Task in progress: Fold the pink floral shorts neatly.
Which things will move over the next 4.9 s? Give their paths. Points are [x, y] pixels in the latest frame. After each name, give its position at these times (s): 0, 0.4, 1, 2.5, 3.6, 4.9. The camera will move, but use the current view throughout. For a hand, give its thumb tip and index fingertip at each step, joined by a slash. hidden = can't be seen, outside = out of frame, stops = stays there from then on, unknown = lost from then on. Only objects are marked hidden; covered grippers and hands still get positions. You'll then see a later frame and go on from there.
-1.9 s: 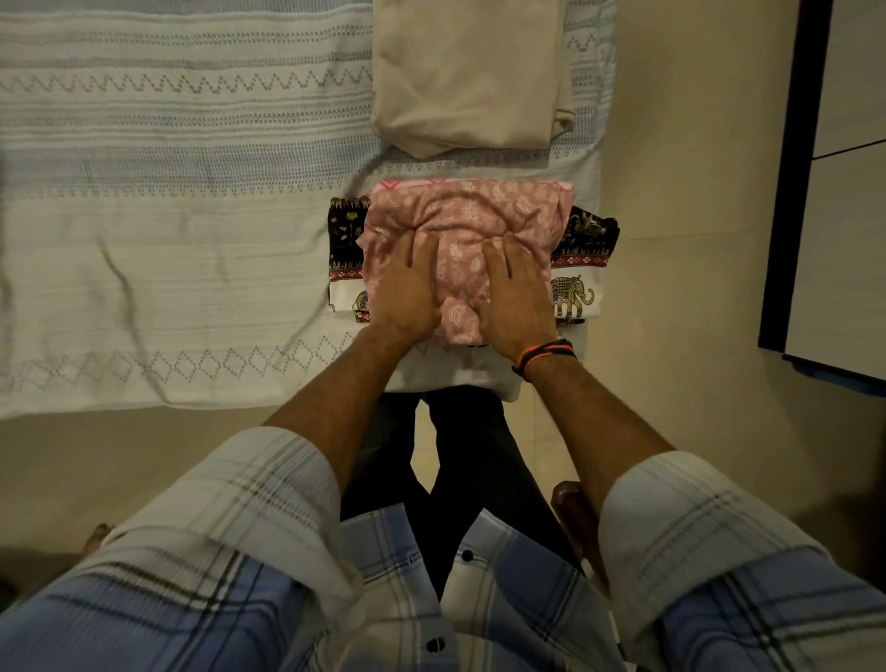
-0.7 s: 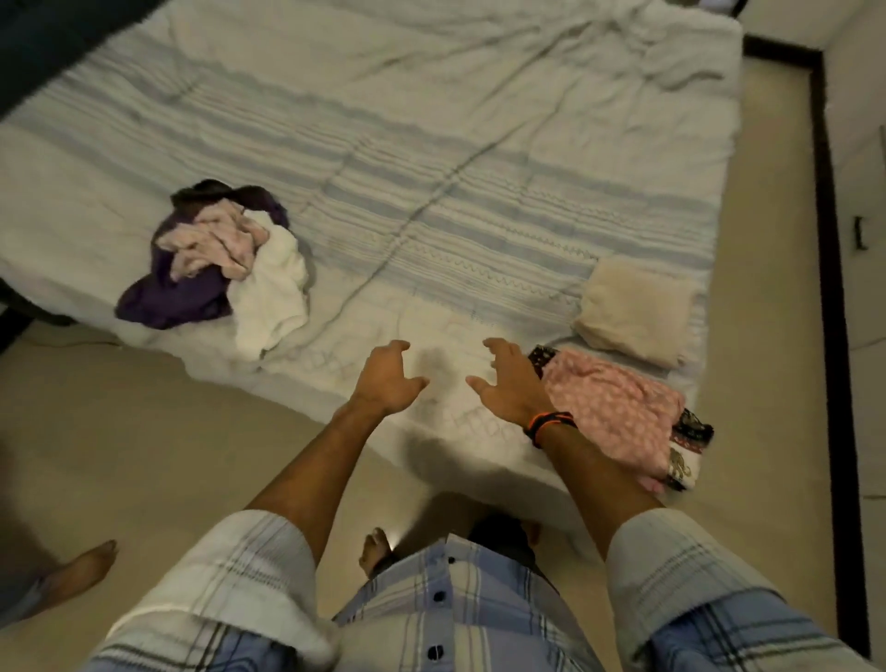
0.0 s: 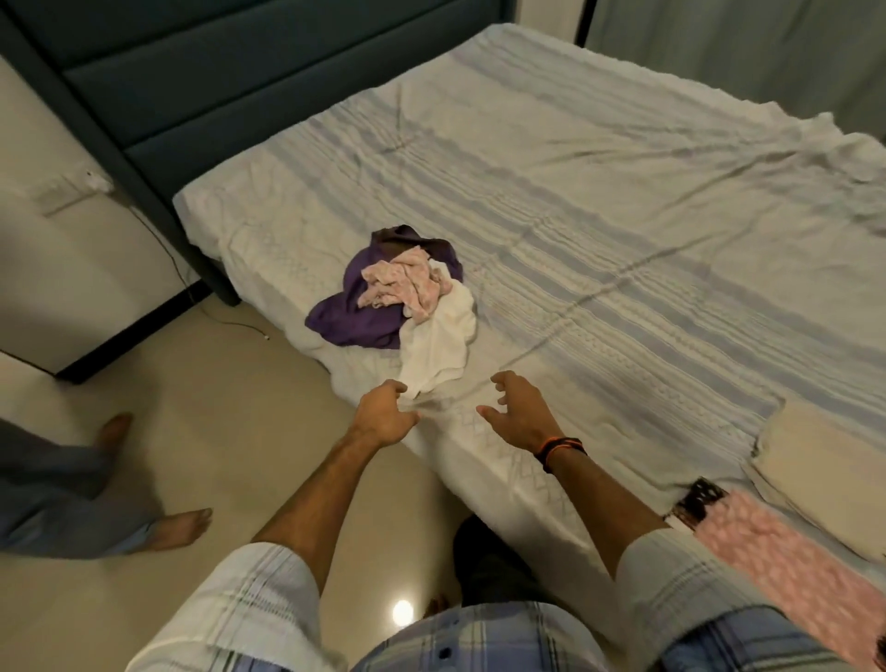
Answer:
pink floral shorts: [404, 281] [404, 281] [401, 265] [405, 253] [436, 226] [689, 259]
left hand: [421, 416]/[401, 390] [415, 345]/[395, 331] [391, 288]/[379, 284] [402, 243]/[385, 218] [463, 99]/[467, 95] [786, 100]/[781, 101]
right hand: [478, 407]/[493, 380] [456, 342]/[467, 321] [419, 289]/[429, 278] [423, 224]/[411, 215] [469, 153]/[478, 119] [797, 90]/[795, 114]

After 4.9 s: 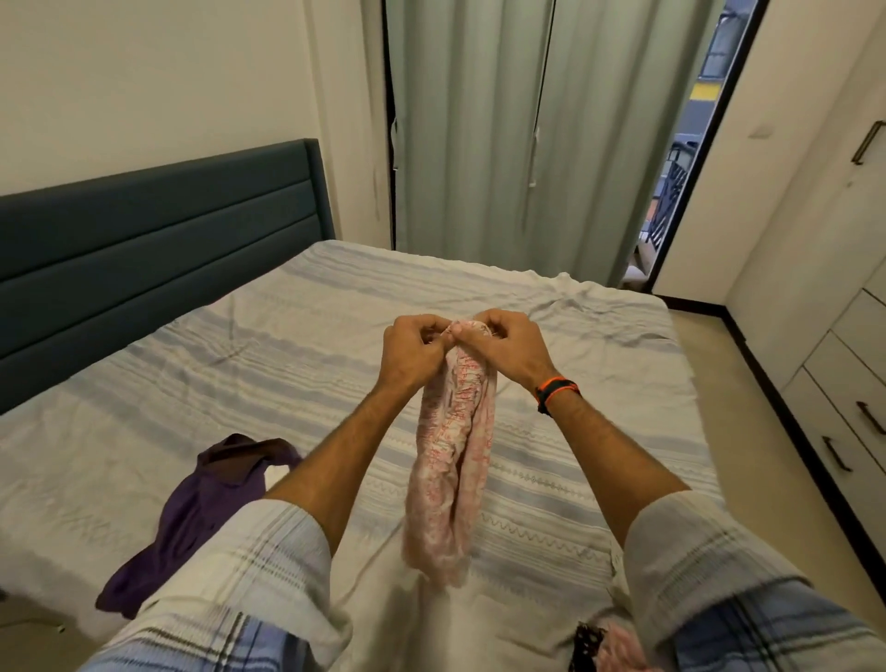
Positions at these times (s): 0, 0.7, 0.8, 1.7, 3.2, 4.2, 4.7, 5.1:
pink floral shorts: [450, 443] [425, 424] [427, 425] [478, 389] [480, 443] [480, 422] [474, 402] [456, 433]
left hand: [456, 329]/[456, 328] [448, 334]/[445, 340] [440, 337]/[443, 337] [392, 338]/[392, 325] [390, 361]/[402, 358] [409, 342]/[394, 341] [402, 345]/[414, 353] [412, 358]/[406, 368]
right hand: [456, 325]/[468, 335] [457, 344]/[452, 341] [464, 342]/[453, 337] [583, 330]/[574, 322] [579, 382]/[569, 369] [553, 355]/[573, 371] [554, 354]/[552, 356] [522, 373]/[545, 379]

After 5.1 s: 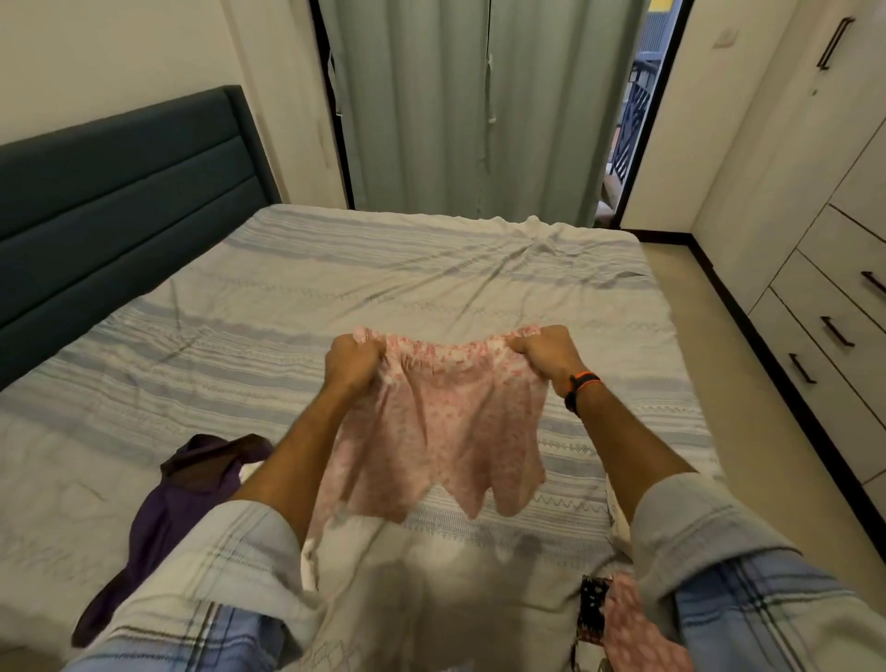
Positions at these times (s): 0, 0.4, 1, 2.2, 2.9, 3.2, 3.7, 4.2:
pink floral shorts: [440, 420] [457, 431] [449, 427] [454, 417] [450, 450] [445, 464] [445, 315] [440, 439]
left hand: [380, 341]/[375, 353] [443, 338]/[434, 344] [453, 383]/[465, 346] [430, 359]/[414, 357] [419, 405]/[394, 416] [417, 396]/[405, 403] [405, 311]/[409, 301] [408, 474]/[407, 473]
right hand: [507, 343]/[533, 348] [454, 342]/[461, 352] [453, 360]/[442, 361] [481, 340]/[510, 353] [488, 387]/[503, 397] [482, 378]/[491, 391] [474, 298]/[483, 308] [470, 462]/[487, 475]

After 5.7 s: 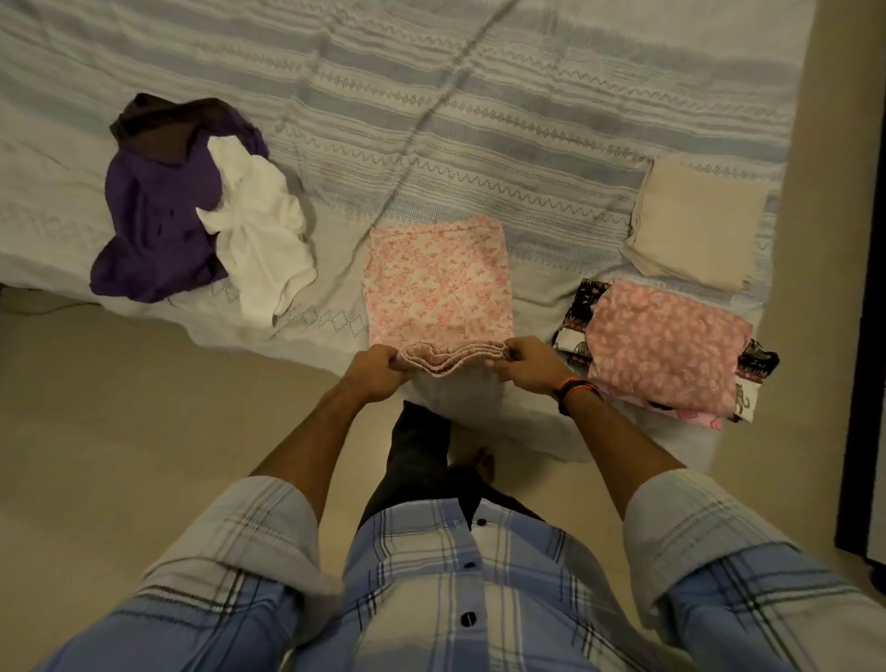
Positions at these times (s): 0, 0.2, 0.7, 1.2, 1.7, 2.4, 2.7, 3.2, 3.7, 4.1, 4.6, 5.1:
pink floral shorts: [438, 294] [438, 281] [437, 274] [436, 272] [438, 277] [443, 270] [476, 267] [595, 319] [663, 352] [656, 349] [656, 334] [656, 334]
left hand: [410, 371]/[394, 375] [406, 334]/[390, 336] [401, 259]/[393, 260] [400, 239]/[398, 237] [404, 272]/[369, 272] [413, 254]/[396, 251] [443, 251]/[427, 244] [573, 301]/[547, 284] [646, 328]/[623, 308] [615, 341]/[582, 321] [643, 372]/[639, 327] [645, 365]/[638, 326]
right hand: [486, 362]/[506, 373] [478, 320]/[506, 335] [474, 251]/[490, 265] [469, 227]/[478, 223] [474, 261]/[502, 253] [466, 240]/[490, 242] [508, 240]/[535, 237] [651, 300]/[665, 288] [729, 335]/[750, 325] [728, 360]/[747, 359] [687, 377]/[701, 347] [687, 374]/[699, 344]

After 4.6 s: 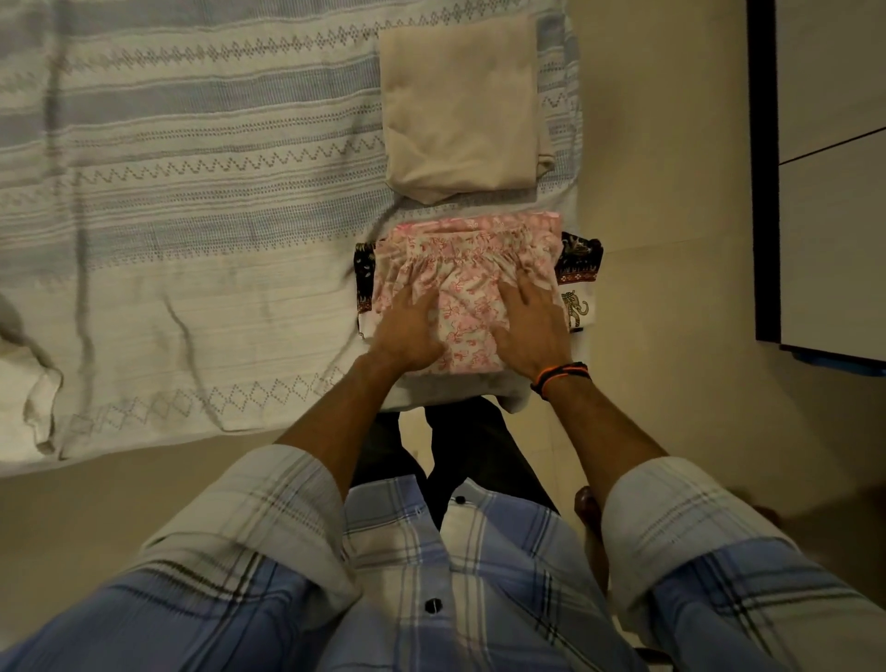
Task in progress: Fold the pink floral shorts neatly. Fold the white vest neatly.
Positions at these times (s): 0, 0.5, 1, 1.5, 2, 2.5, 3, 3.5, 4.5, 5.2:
white vest: [25, 402] [25, 402] [25, 402] [25, 402] [25, 402] [25, 402] [25, 402] outside outside outside
left hand: [444, 344]/[431, 284] [444, 335]/[430, 283] [403, 352]/[373, 306] [151, 477]/[110, 436] outside outside outside outside outside unknown
right hand: [496, 326]/[505, 280] [495, 321]/[504, 275] [472, 321]/[474, 284] [235, 419]/[235, 376] outside outside outside outside/[9, 406] outside unknown

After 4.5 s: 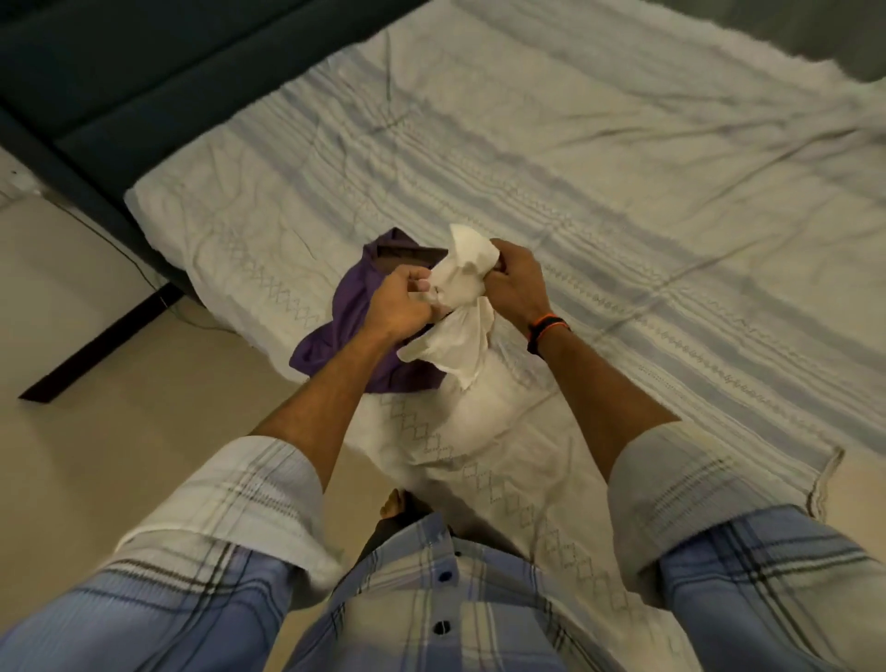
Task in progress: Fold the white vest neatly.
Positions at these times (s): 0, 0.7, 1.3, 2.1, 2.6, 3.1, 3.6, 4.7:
white vest: [460, 305] [474, 263] [553, 273] [884, 349] outside outside [737, 283] [763, 335]
left hand: [446, 311]/[430, 283] [470, 149]/[469, 145] [654, 153]/[625, 139] outside outside outside/[858, 244] outside outside
right hand: [491, 283]/[471, 272] [516, 96]/[516, 97] [760, 65]/[755, 9] outside outside outside outside outside

